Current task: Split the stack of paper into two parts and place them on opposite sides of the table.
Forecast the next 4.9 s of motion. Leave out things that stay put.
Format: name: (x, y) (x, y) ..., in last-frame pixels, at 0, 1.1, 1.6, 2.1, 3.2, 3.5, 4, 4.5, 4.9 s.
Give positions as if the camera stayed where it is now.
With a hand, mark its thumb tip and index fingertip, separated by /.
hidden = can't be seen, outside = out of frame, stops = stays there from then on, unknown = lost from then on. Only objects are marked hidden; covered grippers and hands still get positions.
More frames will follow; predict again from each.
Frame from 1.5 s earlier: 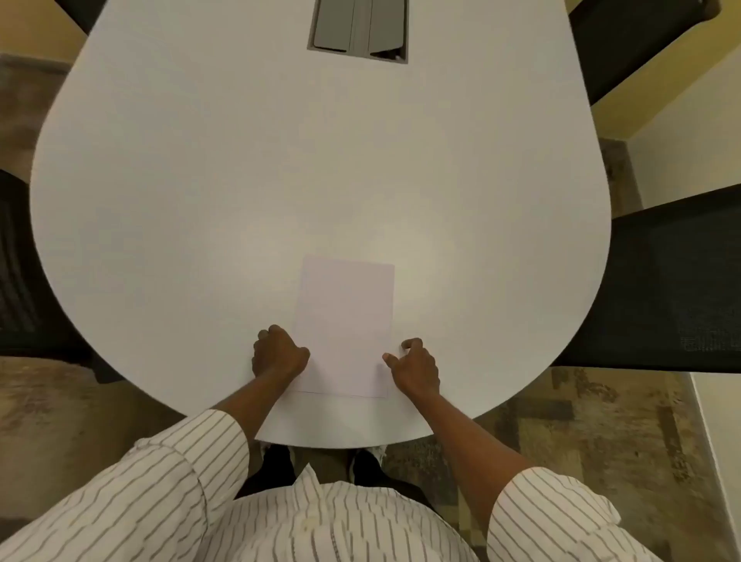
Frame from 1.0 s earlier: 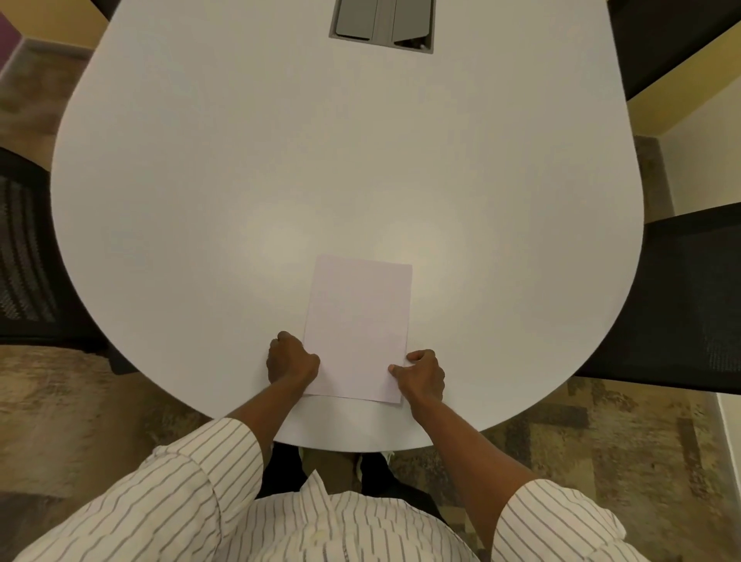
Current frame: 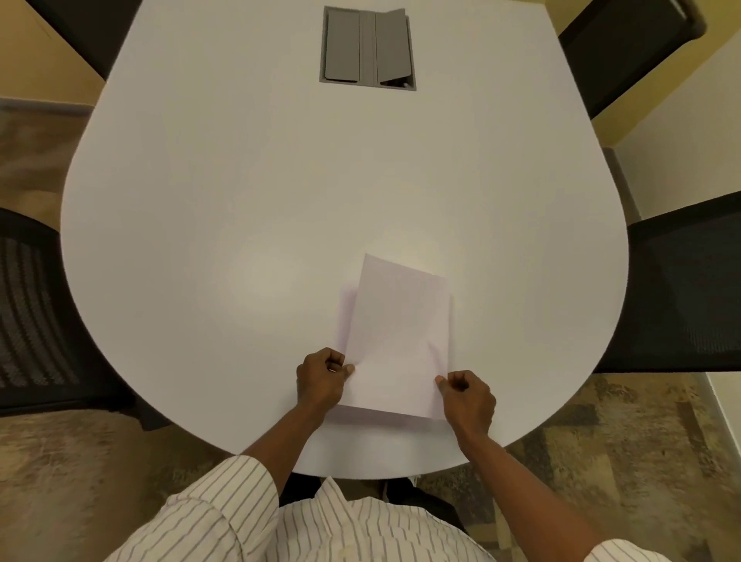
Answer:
white sheet of paper: (398, 340) (308, 348) (236, 305) (210, 270) (209, 254) (209, 254) (198, 249) stops
left hand: (351, 368)/(344, 366) (245, 355)/(236, 357) (173, 284)/(168, 284) (153, 241)/(149, 240) (149, 224)/(150, 222) (148, 222)/(148, 218) (172, 221)/(165, 225) (271, 300)/(261, 306) (322, 336)/(309, 339)
right hand: (439, 379)/(445, 383) (342, 366)/(343, 360) (254, 330)/(262, 337) (211, 294)/(220, 304) (201, 273)/(205, 287) (201, 274)/(205, 289) (219, 290)/(224, 297) (328, 323)/(330, 330) (404, 336)/(414, 339)

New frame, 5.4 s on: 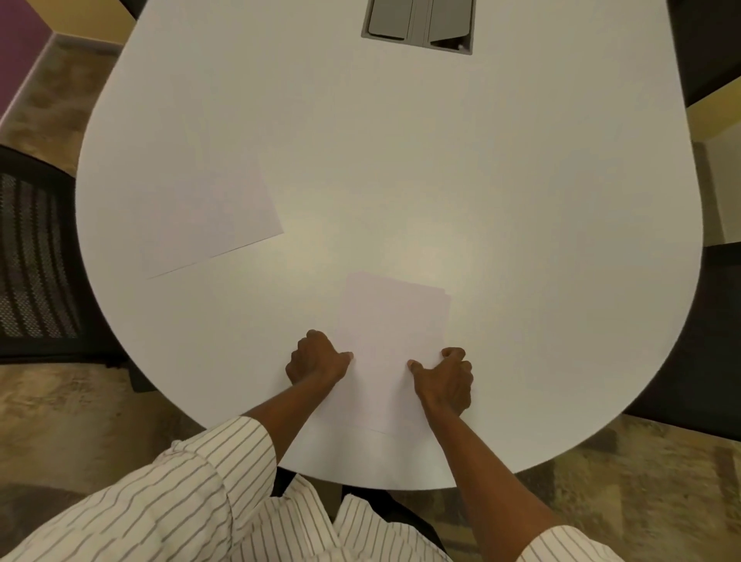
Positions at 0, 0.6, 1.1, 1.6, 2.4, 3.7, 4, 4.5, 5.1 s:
white sheet of paper: (387, 351) (392, 368) (398, 370) (436, 357) (569, 291) (578, 272) (578, 271) (586, 274) (586, 274)
left hand: (350, 355)/(319, 350) (350, 372)/(332, 370) (352, 368)/(341, 372) (380, 374)/(376, 362) (551, 323)/(548, 337) (574, 306)/(574, 320) (574, 305)/(571, 322) (540, 300)/(515, 311) (379, 334)/(363, 341)
right hand: (411, 362)/(444, 357) (423, 368)/(445, 369) (446, 371)/(451, 374) (497, 360)/(499, 359) (605, 265)/(611, 264) (595, 245)/(603, 237) (596, 245)/(604, 235) (573, 253)/(575, 255) (463, 342)/(470, 339)

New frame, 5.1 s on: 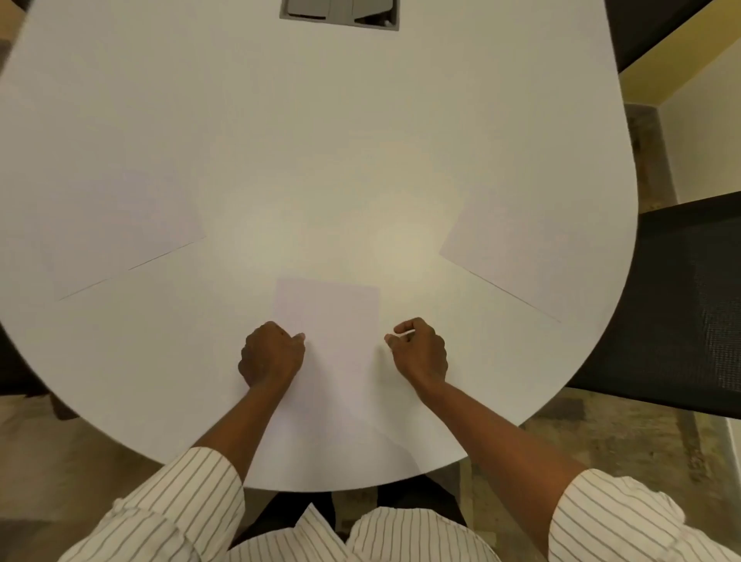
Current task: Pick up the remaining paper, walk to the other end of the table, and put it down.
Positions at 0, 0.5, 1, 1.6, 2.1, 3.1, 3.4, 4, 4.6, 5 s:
white sheet of paper: (326, 353) (313, 355) (306, 369) (302, 370) (239, 397) outside outside outside outside outside
left hand: (302, 335)/(287, 343) (283, 357)/(253, 355) (264, 372)/(249, 371) (256, 366)/(250, 371) (181, 413)/(170, 422) outside outside outside outside outside
right hand: (390, 334)/(398, 331) (347, 360)/(373, 353) (346, 369)/(358, 364) (349, 368)/(357, 366) (294, 368)/(299, 367) outside outside outside outside outside

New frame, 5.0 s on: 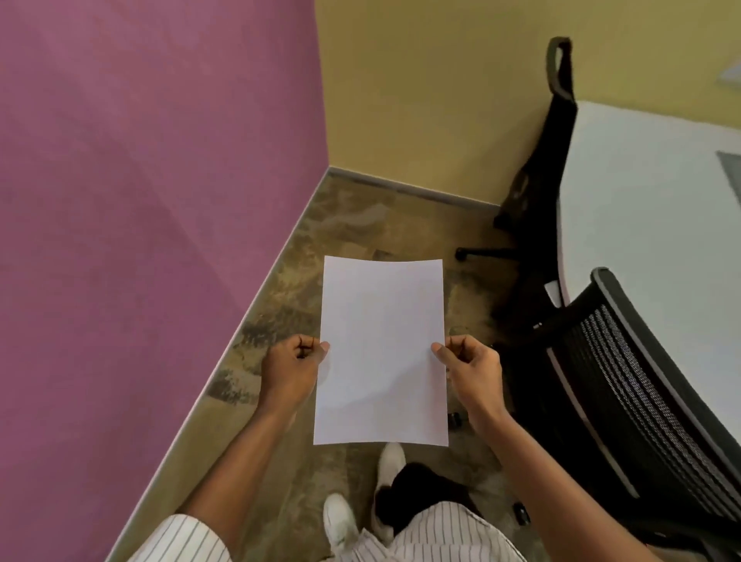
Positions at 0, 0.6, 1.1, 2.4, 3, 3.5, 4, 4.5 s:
white sheet of paper: (382, 350) (428, 247) (492, 197) (661, 137) (625, 166) (614, 180) stops
left hand: (325, 343)/(325, 353) (394, 218)/(394, 223) (468, 161)/(465, 165) (668, 94)/(661, 95) (637, 135)/(632, 134) (625, 151)/(621, 150) stops
right hand: (437, 344)/(435, 350) (474, 247)/(472, 250) (532, 204)/(529, 206) (685, 144)/(683, 147) (637, 172)/(636, 175) (627, 186)/(625, 191) (629, 189)/(627, 195) (632, 189)/(627, 197)

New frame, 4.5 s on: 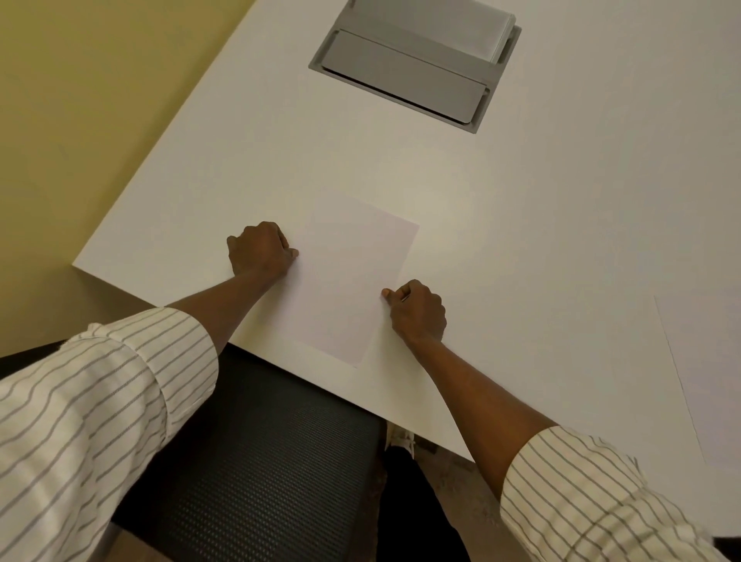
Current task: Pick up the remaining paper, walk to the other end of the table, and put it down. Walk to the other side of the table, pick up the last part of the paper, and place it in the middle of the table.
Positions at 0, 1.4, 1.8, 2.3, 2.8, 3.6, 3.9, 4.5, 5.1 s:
left hand: (296, 254)/(285, 256) (508, 543)/(483, 516) outside outside outside outside outside outside outside
right hand: (388, 289)/(398, 301) (528, 538)/(533, 541) outside outside outside outside outside outside outside

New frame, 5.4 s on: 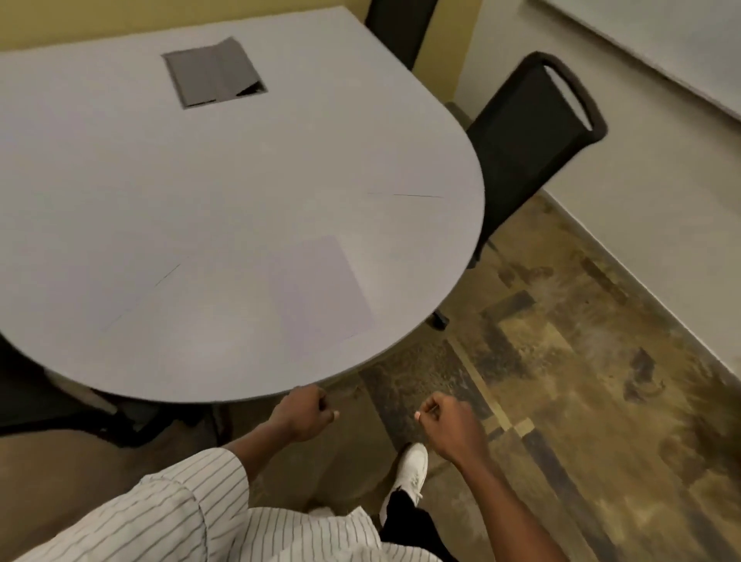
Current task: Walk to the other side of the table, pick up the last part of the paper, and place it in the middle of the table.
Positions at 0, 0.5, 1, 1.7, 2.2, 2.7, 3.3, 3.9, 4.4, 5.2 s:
white sheet of paper: (321, 293) (321, 293) (321, 293) (316, 292) (321, 292) (343, 286) (453, 282) (635, 288) (688, 254) (690, 166)
left hand: (339, 412)/(326, 416) (348, 355)/(339, 365) (293, 304)/(275, 312) (289, 296)/(275, 313) (292, 297)/(280, 312) (308, 287)/(301, 288) (416, 261)/(413, 268) (599, 261)/(596, 268) (657, 226)/(652, 233) (664, 154)/(668, 156)
right hand: (417, 411)/(422, 417) (406, 319)/(410, 319) (360, 271)/(364, 267) (338, 275)/(354, 267) (344, 275)/(351, 273) (366, 270)/(374, 273) (493, 281)/(494, 284) (688, 296)/(688, 304) outside/(740, 268) (725, 165)/(728, 171)

